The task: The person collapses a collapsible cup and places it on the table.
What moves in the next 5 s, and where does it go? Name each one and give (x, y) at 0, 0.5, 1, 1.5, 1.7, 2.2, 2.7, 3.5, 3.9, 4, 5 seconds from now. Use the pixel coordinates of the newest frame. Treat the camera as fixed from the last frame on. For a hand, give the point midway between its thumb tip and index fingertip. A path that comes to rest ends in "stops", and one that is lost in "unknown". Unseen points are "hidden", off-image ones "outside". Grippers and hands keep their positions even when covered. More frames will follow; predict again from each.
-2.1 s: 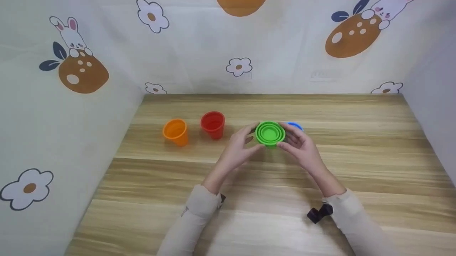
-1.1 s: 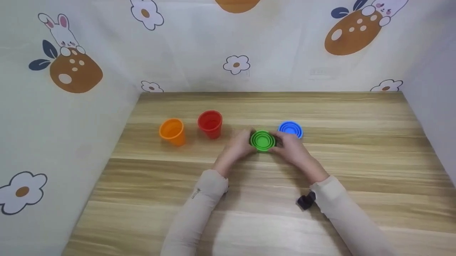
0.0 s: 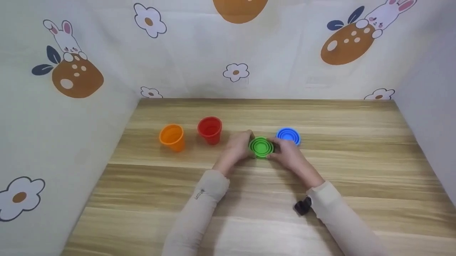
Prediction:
red collapsible cup: (210, 130) (210, 130) (210, 130) (210, 130) (210, 130) (210, 130) (210, 130) (210, 129) (210, 130) (211, 130) (227, 131)
left hand: (251, 151) (250, 150) (247, 147) (244, 143) (238, 140) (223, 133) (211, 125) (204, 129) (202, 133) (203, 133) (221, 130)
right hand: (265, 149) (266, 149) (267, 145) (268, 141) (264, 140) (251, 138) (237, 138) (222, 135) (221, 137) (221, 137) (240, 132)

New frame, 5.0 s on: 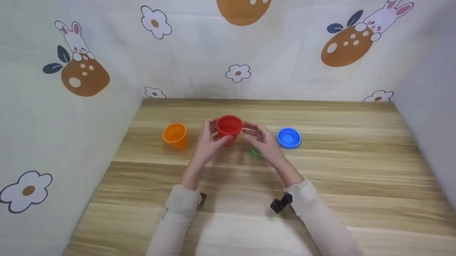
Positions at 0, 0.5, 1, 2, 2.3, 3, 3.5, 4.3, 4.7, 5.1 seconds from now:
red collapsible cup: (229, 129) (242, 138) (249, 144) (259, 153) (260, 153) (259, 149) (260, 154) (259, 151) stops
left hand: (223, 129) (235, 134) (244, 138) (249, 149) (249, 148) (248, 146) (251, 151) (250, 147) stops
right hand: (242, 131) (246, 136) (251, 142) (261, 147) (263, 146) (263, 144) (262, 148) (264, 146) stops

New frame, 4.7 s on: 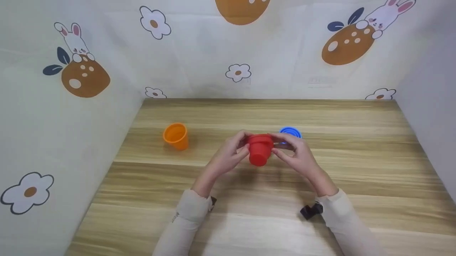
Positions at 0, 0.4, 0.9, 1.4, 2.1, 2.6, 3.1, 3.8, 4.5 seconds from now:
left hand: (251, 145) (251, 143) (253, 146) (258, 147) (253, 139) (254, 141) (255, 143) (259, 153) (253, 151)

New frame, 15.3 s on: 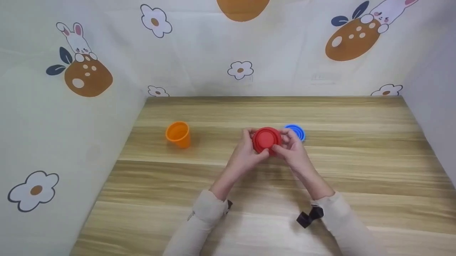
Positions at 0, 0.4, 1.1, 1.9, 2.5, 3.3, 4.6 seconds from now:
right hand: (271, 141) (269, 140) (272, 138) (279, 136) stops

